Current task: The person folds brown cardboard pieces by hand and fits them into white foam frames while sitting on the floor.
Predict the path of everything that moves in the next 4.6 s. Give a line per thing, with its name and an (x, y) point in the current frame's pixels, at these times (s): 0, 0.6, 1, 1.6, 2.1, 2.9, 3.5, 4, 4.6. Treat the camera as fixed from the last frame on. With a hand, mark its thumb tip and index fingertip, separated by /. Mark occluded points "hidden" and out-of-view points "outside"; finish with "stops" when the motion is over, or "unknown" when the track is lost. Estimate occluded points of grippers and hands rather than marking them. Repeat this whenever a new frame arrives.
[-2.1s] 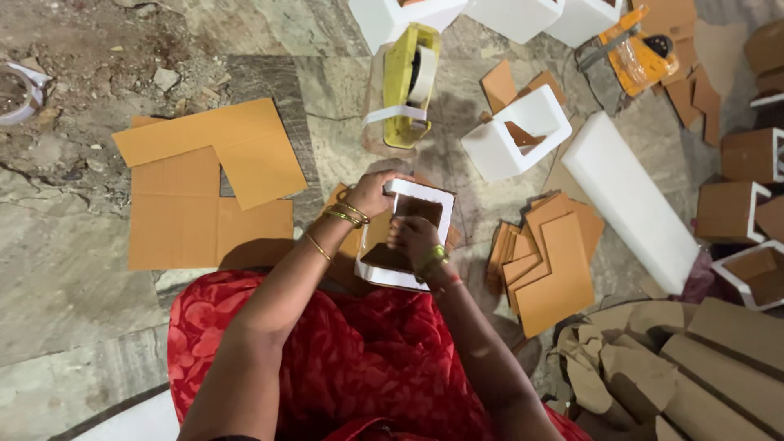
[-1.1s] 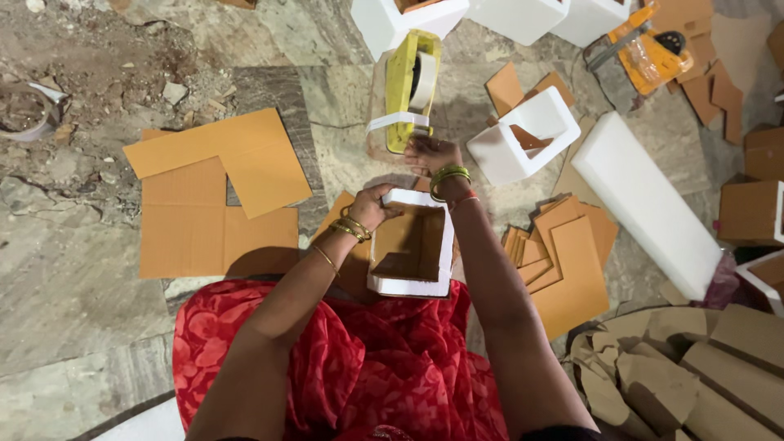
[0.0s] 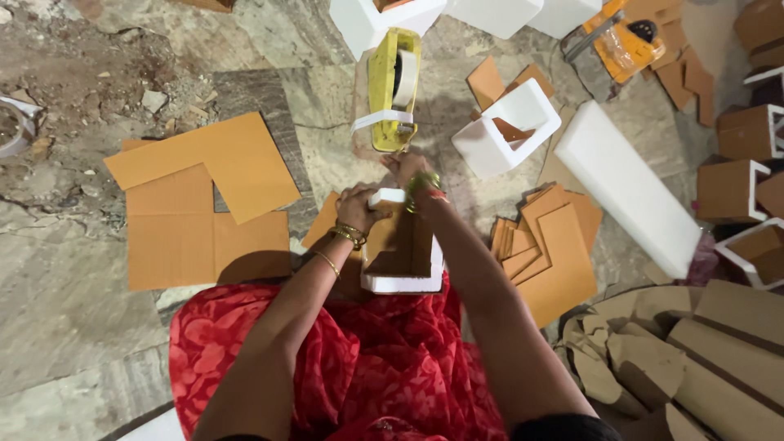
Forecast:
cardboard-covered white foam frame: (402, 243) (398, 217) (383, 220) (384, 224) (386, 224) (379, 227) (381, 231) (383, 235) (372, 238)
left hand: (389, 217)/(379, 193) (385, 200)/(379, 181) (378, 201)/(391, 167) (378, 202)/(396, 183) (381, 198)/(386, 189) (382, 203)/(393, 188) (378, 208)/(392, 188) (378, 210)/(396, 195) (386, 219)/(391, 205)
right hand: (385, 172)/(391, 161) (428, 226)/(446, 190) (403, 192)/(415, 178) (409, 110)/(409, 117) (425, 156)/(423, 157) (388, 215)/(387, 211) (422, 174)/(430, 184) (390, 158)/(395, 155) (394, 196)/(397, 193)

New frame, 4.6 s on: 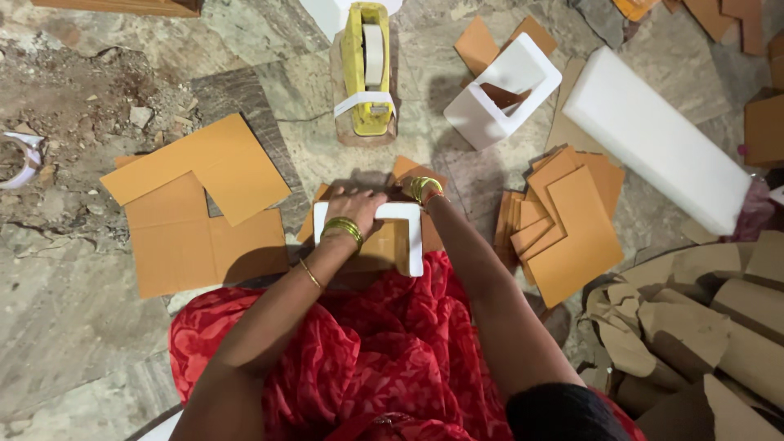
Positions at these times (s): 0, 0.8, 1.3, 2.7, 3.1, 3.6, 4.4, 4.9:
cardboard-covered white foam frame: (371, 235) (370, 233) (373, 236) (475, 227) (416, 239) (389, 246) (380, 255) (375, 263)
left hand: (378, 216)/(382, 202) (371, 222)/(374, 197) (311, 222)/(304, 206) (373, 252)/(382, 240) (355, 230)/(356, 183) (342, 217)/(361, 187) (364, 231)/(359, 206) (367, 233)/(355, 215)
right hand: (393, 189)/(397, 186) (380, 220)/(392, 197) (386, 225)/(388, 191) (464, 242)/(453, 224) (465, 229)/(452, 212) (421, 239)/(423, 209) (421, 220)/(418, 202) (402, 284)/(411, 214)

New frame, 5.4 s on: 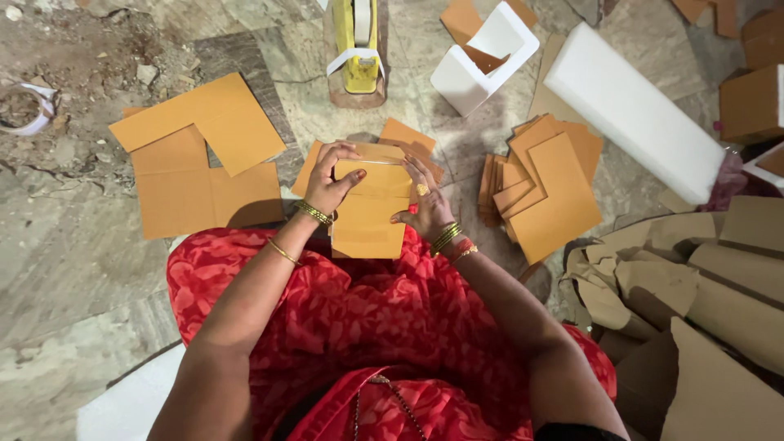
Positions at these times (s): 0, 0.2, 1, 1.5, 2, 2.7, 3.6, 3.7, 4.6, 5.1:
cardboard-covered white foam frame: (370, 205) (372, 213) (370, 217) (372, 197) (373, 187) (378, 192) (378, 195) (375, 204) (388, 202) (381, 210)
left hand: (363, 174)/(356, 158) (364, 183)/(357, 170) (361, 188)/(355, 170) (364, 157)/(358, 142) (362, 142)/(359, 132) (378, 151)/(358, 138) (381, 159)/(359, 142) (383, 170)/(362, 150) (387, 199)/(371, 173) (365, 181)/(362, 168)
right hand: (389, 223)/(405, 162) (406, 164)/(405, 150) (362, 164)/(356, 157) (397, 70)/(398, 70) (385, 89)/(386, 93) (381, 162)/(389, 162) (380, 107)/(379, 112) (378, 123)/(382, 123) (397, 145)/(421, 104) (378, 219)/(417, 164)

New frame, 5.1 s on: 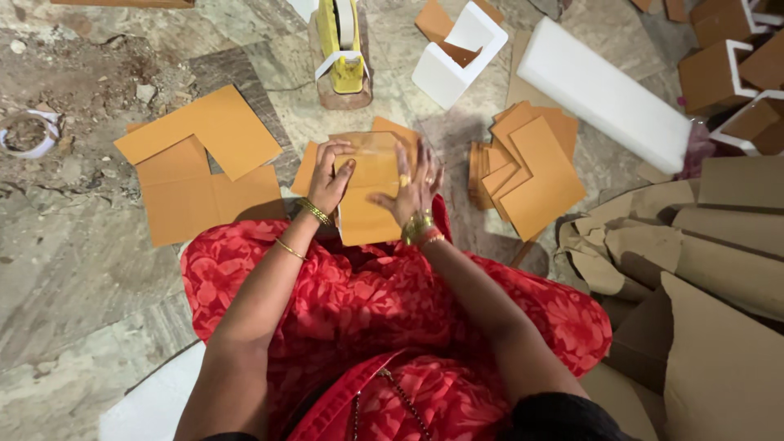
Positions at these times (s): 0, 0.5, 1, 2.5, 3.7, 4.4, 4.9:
cardboard-covered white foam frame: (370, 190) (368, 167) (400, 137) (359, 160) (364, 161) (394, 177) (388, 182)
left hand: (354, 162)/(351, 150) (309, 145)/(314, 139) (307, 143)/(304, 139) (345, 124)/(340, 108) (366, 137)/(339, 113) (391, 183)/(380, 146) (381, 190)/(372, 161)
right hand: (368, 201)/(400, 145) (426, 204)/(427, 165) (422, 145)/(438, 125) (379, 102)/(378, 107) (364, 77)/(359, 84) (399, 132)/(405, 125) (406, 143)/(431, 104)

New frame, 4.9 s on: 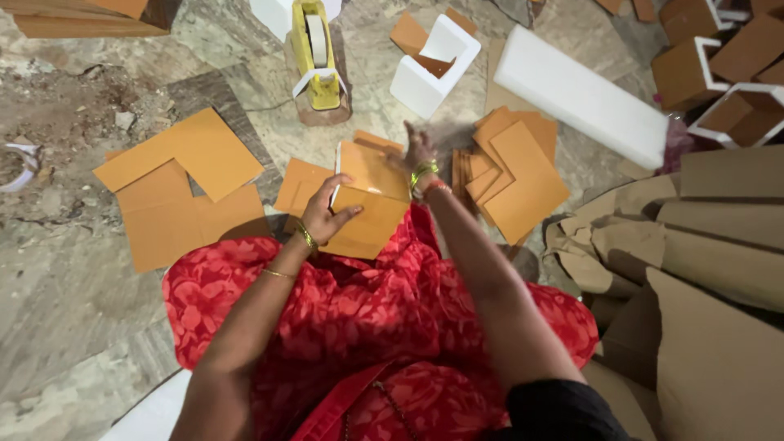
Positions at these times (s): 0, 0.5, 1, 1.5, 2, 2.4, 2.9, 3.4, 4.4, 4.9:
cardboard-covered white foam frame: (369, 200) (325, 195) (328, 233) outside hidden hidden hidden hidden hidden hidden
white foam frame: (435, 66) (435, 66) (435, 66) (435, 66) (435, 66) (435, 66) (435, 66) (443, 61) (347, 167) (342, 193)
folded brown cardboard insert: (434, 65) (434, 65) (434, 65) (434, 65) (434, 65) (434, 65) (434, 65) (434, 64) (348, 178) (339, 207)
left hand: (359, 209)/(349, 181) (287, 183)/(272, 165) (290, 210)/(296, 209) (313, 227)/(312, 220) (364, 266)/(363, 244) (350, 292)/(351, 282) (358, 305)/(359, 299) (363, 315)/(365, 313) (334, 277)/(335, 273) (310, 225)/(312, 214)
right hand: (385, 160)/(407, 122) (355, 228)/(375, 171) (357, 211)/(353, 187) (605, 154)/(611, 141) (568, 221)/(572, 209) (546, 215)/(548, 201) (457, 118)/(486, 111) (454, 78)/(487, 85) (380, 174)/(391, 145) (372, 192)/(387, 168)

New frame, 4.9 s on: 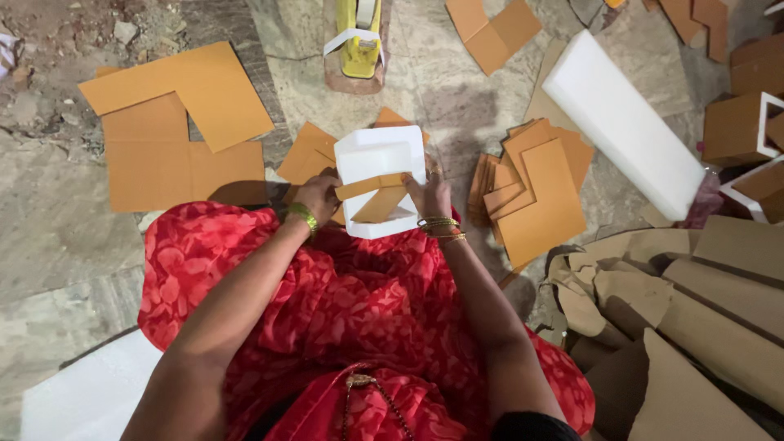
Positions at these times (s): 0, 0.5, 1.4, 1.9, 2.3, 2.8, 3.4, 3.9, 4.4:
white foam frame: (381, 180) (377, 181) (361, 164) (358, 159) (360, 160) (359, 157) (375, 156) (380, 140) (395, 125)
folded brown cardboard insert: (376, 196) (375, 198) (363, 183) (369, 184) (372, 185) (374, 188) (387, 191) (392, 178) (404, 145)
left hand: (333, 197)/(337, 186) (343, 194)/(339, 186) (347, 198)/(358, 185) (358, 204)/(375, 195) (361, 207)/(378, 197) (371, 226)/(386, 202) (363, 215)/(383, 196) (344, 132)/(344, 94) (342, 141)/(337, 101)
right hand: (405, 177)/(424, 155) (402, 178)/(418, 156) (412, 190)/(417, 161) (412, 182)/(416, 155) (410, 183)/(419, 161) (409, 179)/(419, 162) (403, 175)/(417, 168) (394, 166)/(403, 153) (452, 85)/(476, 54)

